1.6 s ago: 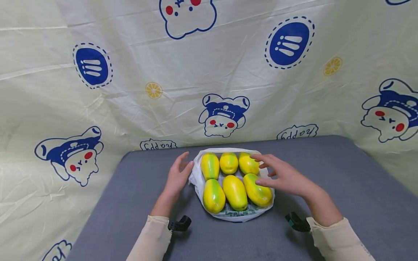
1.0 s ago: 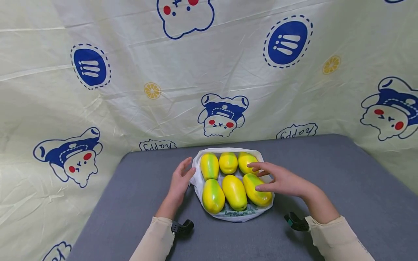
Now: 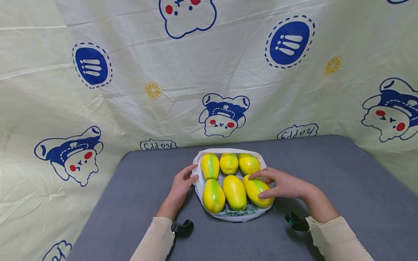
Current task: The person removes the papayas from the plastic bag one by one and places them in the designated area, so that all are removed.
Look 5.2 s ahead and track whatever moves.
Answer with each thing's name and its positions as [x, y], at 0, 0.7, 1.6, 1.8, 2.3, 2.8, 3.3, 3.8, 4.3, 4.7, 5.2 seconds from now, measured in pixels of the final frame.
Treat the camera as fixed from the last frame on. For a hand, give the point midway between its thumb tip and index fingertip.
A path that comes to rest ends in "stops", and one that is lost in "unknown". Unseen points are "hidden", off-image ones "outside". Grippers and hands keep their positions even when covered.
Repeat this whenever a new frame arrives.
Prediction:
yellow-green papaya: [258, 191] [258, 191] [263, 174] [268, 165] [279, 157] [286, 160] [288, 163] [288, 164] [288, 164] [291, 163] [291, 163]
right hand: [259, 186] [260, 186] [267, 170] [272, 162] [285, 153] [291, 155] [292, 158] [291, 160] [292, 159] [291, 153] [276, 151]

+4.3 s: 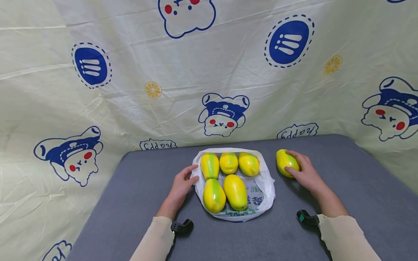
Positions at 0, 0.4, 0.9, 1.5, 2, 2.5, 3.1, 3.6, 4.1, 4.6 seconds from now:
yellow papaya: [236, 192] [236, 192] [236, 192] [236, 192] [236, 192] [236, 192] [236, 192] [237, 191] [245, 178] [263, 163]
right hand: [291, 158] [291, 153] [276, 151] [247, 165] [235, 178] [233, 186] [233, 187] [235, 185] [245, 171] [263, 155]

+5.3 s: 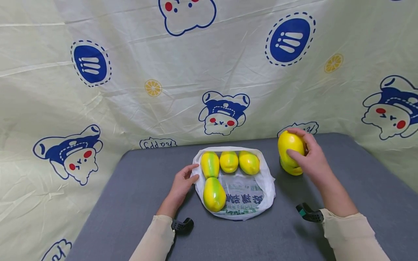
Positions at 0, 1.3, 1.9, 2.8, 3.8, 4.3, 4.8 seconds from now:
yellow papaya: [291, 148] [317, 162] [315, 165] stops
right hand: [294, 139] [320, 151] [316, 155] [311, 143] [245, 160] [224, 177] [217, 187]

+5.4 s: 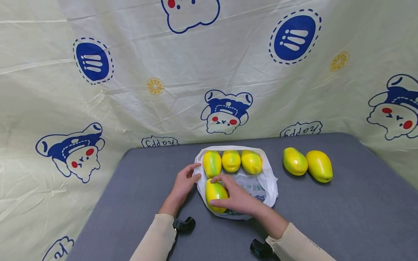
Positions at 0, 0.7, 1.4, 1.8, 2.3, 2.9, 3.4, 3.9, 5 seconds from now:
yellow-green papaya: [217, 196] [222, 198] [251, 187] [267, 187] [287, 186] [304, 187] [310, 188] stops
right hand: [218, 189] [226, 190] [257, 181] [271, 178] [289, 177] [305, 179] [311, 181] [315, 181] [289, 161]

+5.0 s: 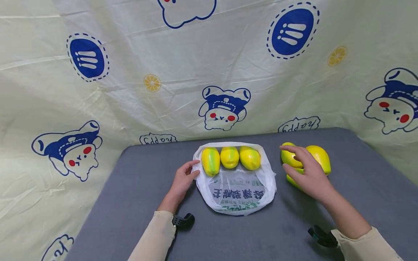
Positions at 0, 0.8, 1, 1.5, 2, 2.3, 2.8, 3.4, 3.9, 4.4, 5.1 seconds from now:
left hand: [207, 165] [207, 165] [207, 165] [207, 165] [207, 165] [207, 165] [207, 164] [205, 158] [220, 154] [222, 155] [220, 157]
right hand: [287, 156] [264, 156] [265, 156] [268, 159] [270, 158] [272, 158] [272, 159] [273, 159] [272, 161] stops

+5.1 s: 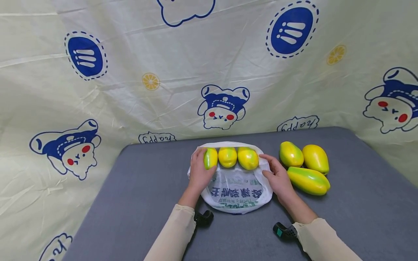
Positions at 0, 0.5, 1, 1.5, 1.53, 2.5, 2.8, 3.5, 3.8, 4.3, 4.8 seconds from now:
yellow-green papaya: [210, 159] [209, 160] [209, 160] [209, 155] [208, 154] [183, 147] [175, 151] [171, 160] [170, 162] [169, 164] [171, 166]
left hand: [219, 156] [219, 157] [219, 158] [219, 154] [218, 154] [189, 145] [181, 148] [178, 156] [177, 157] [175, 155] [171, 147]

